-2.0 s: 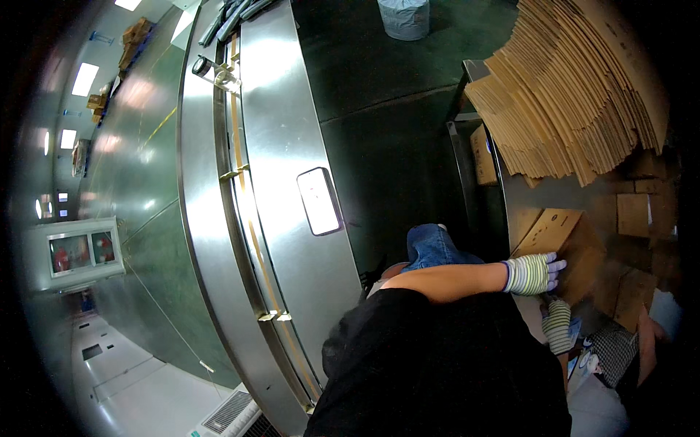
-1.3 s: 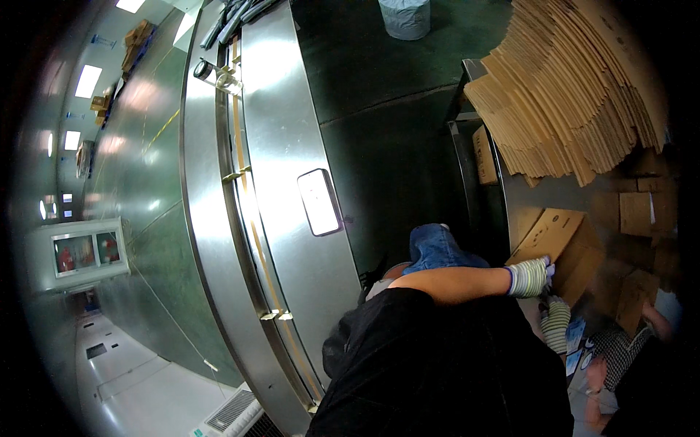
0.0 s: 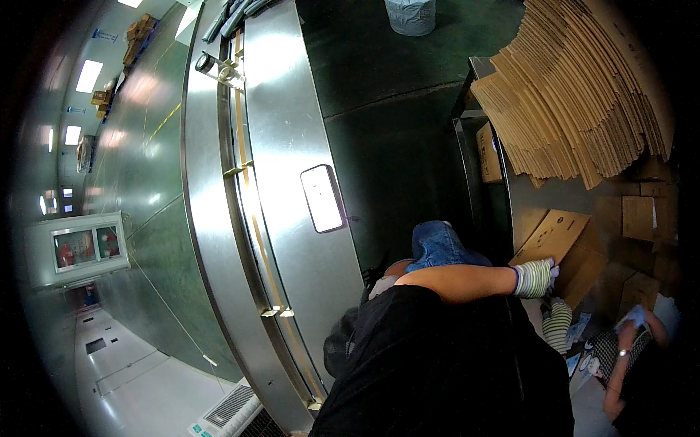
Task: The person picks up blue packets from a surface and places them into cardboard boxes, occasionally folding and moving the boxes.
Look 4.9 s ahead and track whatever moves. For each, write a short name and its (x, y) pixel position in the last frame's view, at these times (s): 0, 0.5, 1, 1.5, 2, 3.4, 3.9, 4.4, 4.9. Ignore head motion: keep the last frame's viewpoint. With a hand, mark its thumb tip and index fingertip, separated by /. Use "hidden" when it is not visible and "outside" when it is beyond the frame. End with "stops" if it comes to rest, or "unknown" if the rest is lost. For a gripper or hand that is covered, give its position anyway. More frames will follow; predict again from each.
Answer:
brown cardboard box: (568, 257) (568, 257) (568, 259) (569, 257) (568, 256) (569, 255) (567, 256) (569, 249) (564, 238)
left hand: (537, 287)/(541, 279) (536, 287)/(539, 279) (537, 287)/(540, 279) (537, 287)/(539, 279) (537, 288)/(541, 279) (537, 288)/(540, 279) (536, 287)/(536, 278) (530, 284)/(532, 282) (529, 275)/(531, 271)
right hand: (547, 311)/(552, 304) (546, 313)/(553, 303) (546, 311)/(551, 306) (545, 309)/(550, 305) (546, 310)/(551, 303) (547, 306)/(551, 303) (545, 304)/(550, 299) (540, 296)/(545, 289) (586, 324)/(591, 321)

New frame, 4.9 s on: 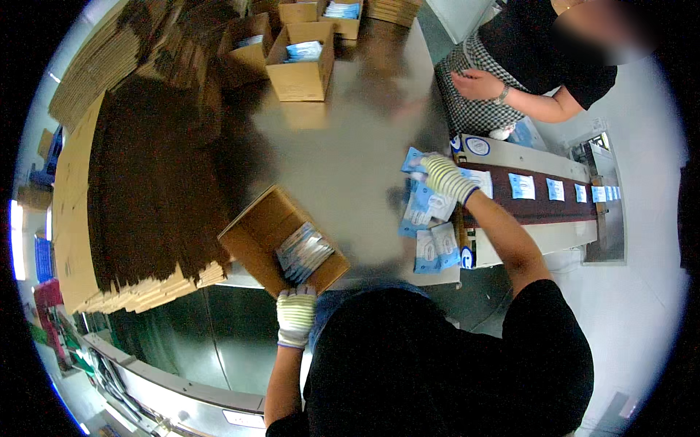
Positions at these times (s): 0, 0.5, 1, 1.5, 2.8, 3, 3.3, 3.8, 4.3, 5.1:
brown cardboard box: (282, 245) (275, 244) (278, 236) (290, 237) (289, 234) (291, 233) (291, 232) (292, 232) (284, 232) (298, 206)
bunch of blue packets: (420, 166) (398, 194) (362, 209) (281, 234) (297, 231) (297, 231) (297, 231) (297, 231) hidden hidden
bunch of blue packets: hidden hidden (431, 190) (431, 190) (425, 196) (412, 206) (433, 228) (405, 259) (309, 241) (289, 187)
left hand: (311, 298)/(309, 293) (308, 298)/(305, 294) (307, 290)/(306, 288) (325, 293)/(324, 287) (317, 291)/(311, 287) (321, 290)/(313, 286) (314, 288)/(312, 288) (314, 287)/(313, 286) (324, 290)/(323, 286) (281, 262)/(278, 240)
right hand: (414, 178)/(414, 165) (418, 206)/(420, 189) (372, 219)/(375, 193) (293, 230)/(287, 217) (436, 200)/(435, 186) (426, 213)/(428, 200) (426, 246)/(433, 234) (408, 271)/(418, 245) (325, 258)/(320, 225) (324, 261)/(322, 248)

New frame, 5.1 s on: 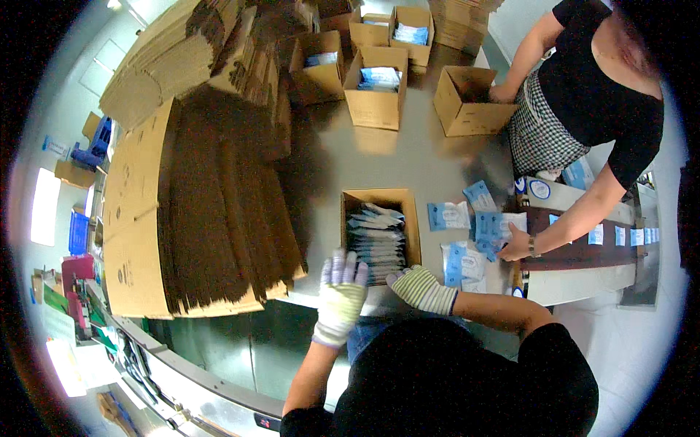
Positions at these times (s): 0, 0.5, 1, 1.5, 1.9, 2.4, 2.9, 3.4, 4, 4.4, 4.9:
brown cardboard box: (378, 235) (368, 89) (372, 98) stops
brown cardboard box: (137, 213) (141, 200) (161, 257) (380, 232) (381, 274) (383, 281) (380, 287) (357, 241) (352, 258) (340, 245) (339, 243)
bunch of blue packets: hidden hidden hidden hidden hidden hidden hidden hidden (487, 283) (477, 291) (473, 295)
left hand: (359, 288)/(361, 267) (188, 300)/(152, 290) (240, 357)/(200, 362) (279, 335)/(263, 310) (313, 306)/(310, 304) (303, 310)/(302, 310) (384, 320)/(373, 314) (326, 281)/(322, 268) (324, 304)/(325, 293) (349, 299)/(346, 288) (347, 299)/(345, 290)
right hand: (395, 289)/(393, 277) (366, 104)/(366, 92) (431, 295)/(429, 273) (482, 242)/(480, 226) (458, 209)/(451, 197) (429, 233)/(443, 209) (398, 266)/(411, 234) (433, 258)/(441, 230) (379, 291)/(374, 284) (482, 287)/(481, 278) (474, 285)/(471, 280)

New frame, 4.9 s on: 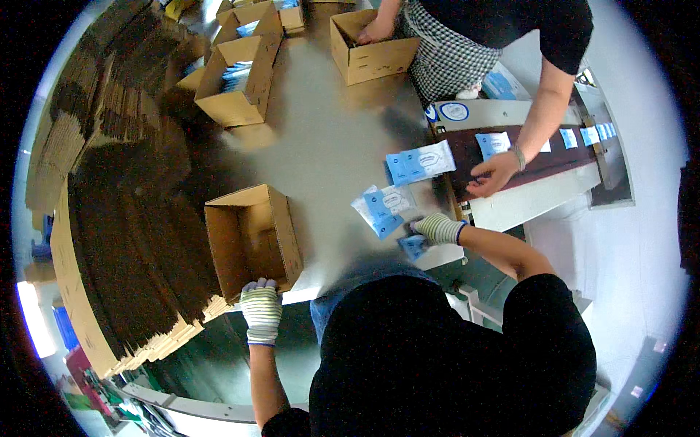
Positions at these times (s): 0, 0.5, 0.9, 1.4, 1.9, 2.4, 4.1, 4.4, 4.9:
brown cardboard box: (253, 243) (251, 240) (250, 241) (250, 241) (248, 243) (247, 239) (269, 244) (273, 247) (272, 249)
bunch of blue packets: (415, 243) (394, 209) (393, 230) (381, 221) (383, 232) (383, 212) (288, 287) (297, 264) (297, 262)
left hand: (279, 295)/(272, 288) (280, 289)/(274, 284) (281, 290)/(273, 281) (280, 288)/(275, 282) (282, 288)/(273, 278) (282, 283)/(275, 279) (323, 295)/(324, 285) (315, 290)/(314, 283) (314, 287)/(314, 275)
right hand: (412, 232)/(408, 227) (395, 214)/(394, 201) (408, 235)/(400, 223) (367, 218)/(371, 213) (395, 224)/(393, 216) (392, 229)/(393, 213) (294, 294)/(277, 276) (335, 258)/(323, 237) (421, 154)/(419, 141)

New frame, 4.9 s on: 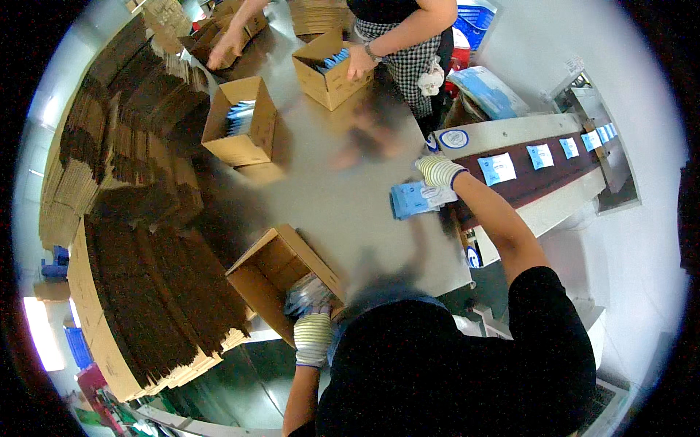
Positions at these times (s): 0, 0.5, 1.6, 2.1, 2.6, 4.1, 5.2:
brown cardboard box: (284, 284) (297, 280) (286, 270) (285, 272) (283, 275) (327, 257) (253, 46)
brown cardboard box: hidden hidden hidden hidden hidden (64, 337) (67, 353)
bunch of blue packets: (421, 198) (391, 264) (294, 278) (294, 278) (294, 278) hidden hidden
bunch of blue packets: hidden hidden (411, 209) (411, 209) (420, 202) (298, 270) hidden
left hand: (326, 318)/(326, 307) (332, 316)/(330, 309) (328, 316)/(325, 312) (328, 314)/(325, 302) (333, 317)/(329, 303) (384, 325)/(380, 322) unknown
right hand: (425, 184)/(422, 171) (391, 273)/(392, 248) (330, 323)/(316, 301) (391, 255)/(389, 237) (436, 202)/(433, 187) (304, 267)/(280, 246) (196, 154)/(192, 121)

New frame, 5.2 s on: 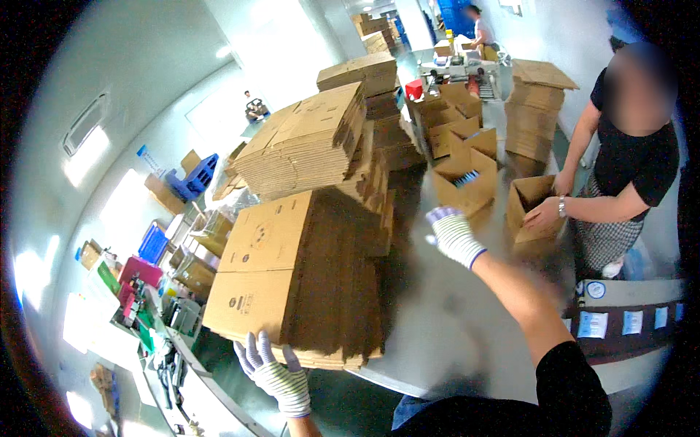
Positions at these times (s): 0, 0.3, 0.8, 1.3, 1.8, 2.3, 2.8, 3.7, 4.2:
brown cardboard box: (257, 268) (258, 267) (265, 266) (267, 257) (316, 277) (504, 298) (500, 351) (468, 369) (460, 346)
left hand: (285, 350)/(266, 335) (298, 330)/(273, 318) (304, 313)/(297, 303) (314, 309)/(298, 298) (374, 365)/(362, 365) outside/(467, 428) (472, 360)/(465, 370) (372, 364)/(370, 360) (405, 354)/(404, 350)
right hand: (433, 240)/(437, 221) (455, 360)/(455, 349) (478, 380)/(482, 371) (478, 381)/(479, 373) (484, 388)/(486, 379) (527, 346)/(522, 337) (569, 321)/(550, 310) (534, 347)/(529, 340) (503, 336)/(513, 323)

